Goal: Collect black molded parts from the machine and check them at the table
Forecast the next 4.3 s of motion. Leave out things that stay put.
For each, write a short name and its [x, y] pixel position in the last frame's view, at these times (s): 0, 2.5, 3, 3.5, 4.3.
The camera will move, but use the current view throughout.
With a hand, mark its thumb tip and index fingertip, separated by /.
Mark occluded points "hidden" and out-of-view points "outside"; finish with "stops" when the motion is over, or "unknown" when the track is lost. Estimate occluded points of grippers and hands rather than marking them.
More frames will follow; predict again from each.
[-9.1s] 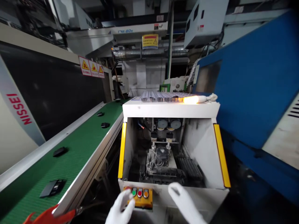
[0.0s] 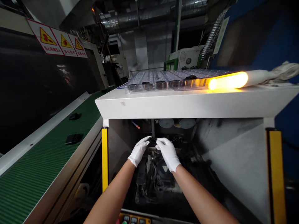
black molded part: [177, 140] [180, 142] [181, 145] hidden hidden
right hand: [157, 141]/[156, 140] [184, 142]/[182, 141] outside outside outside

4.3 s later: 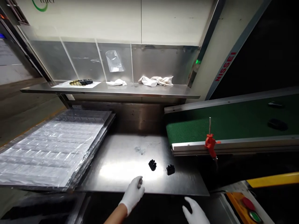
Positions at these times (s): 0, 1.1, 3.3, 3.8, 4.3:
black molded part: [152, 165] [155, 159] [148, 160] [149, 163] [150, 157]
black molded part: [171, 169] [167, 162] [153, 161] [157, 158] [161, 156]
left hand: [143, 189]/[142, 178] [161, 157]/[158, 157] [147, 145]/[156, 155] [146, 148]/[152, 155] [153, 160]/[154, 154]
right hand: [185, 206]/[184, 198] [168, 160]/[170, 161] [154, 160]/[152, 157] unknown

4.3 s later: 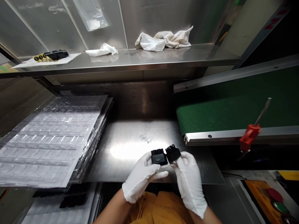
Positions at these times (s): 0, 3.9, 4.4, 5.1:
black molded part: [159, 157] [146, 191] [156, 218] outside
red air blow gun: [249, 136] hidden [186, 222] outside
left hand: [163, 165]/[164, 154] [149, 205]/[152, 190] [159, 207]/[158, 206] [156, 222]/outside

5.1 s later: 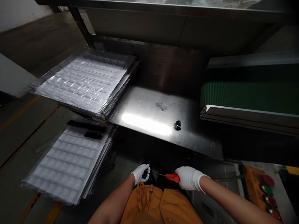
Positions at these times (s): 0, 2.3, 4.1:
black molded part: [145, 174] [151, 176] [150, 177]
left hand: [150, 163]/[149, 169] [154, 163]/[154, 172] [154, 171]/[149, 169]

